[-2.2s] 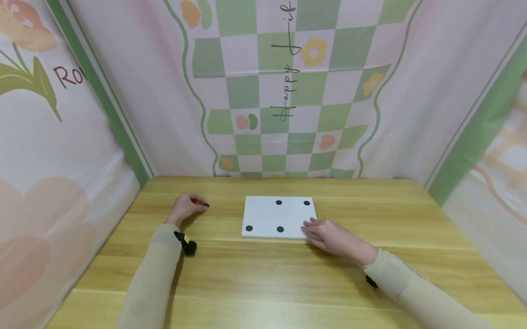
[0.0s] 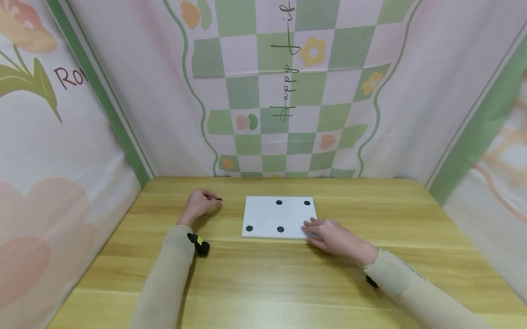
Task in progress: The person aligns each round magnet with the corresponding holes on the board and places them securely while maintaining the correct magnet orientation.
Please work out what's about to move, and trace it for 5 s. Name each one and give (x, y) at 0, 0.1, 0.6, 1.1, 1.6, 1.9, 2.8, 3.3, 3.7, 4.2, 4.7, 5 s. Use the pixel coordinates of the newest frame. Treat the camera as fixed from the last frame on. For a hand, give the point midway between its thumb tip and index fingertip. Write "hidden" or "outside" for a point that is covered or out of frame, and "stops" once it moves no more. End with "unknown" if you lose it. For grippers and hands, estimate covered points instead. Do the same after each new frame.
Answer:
round black magnet: (219, 199) (220, 199) (224, 199) (228, 198) (232, 197) (236, 197) (242, 197) (244, 198) (246, 198) stops
left hand: (230, 201) (232, 201) (236, 200) (240, 200) (244, 199) (247, 199) (253, 198) (256, 199) (258, 200) stops

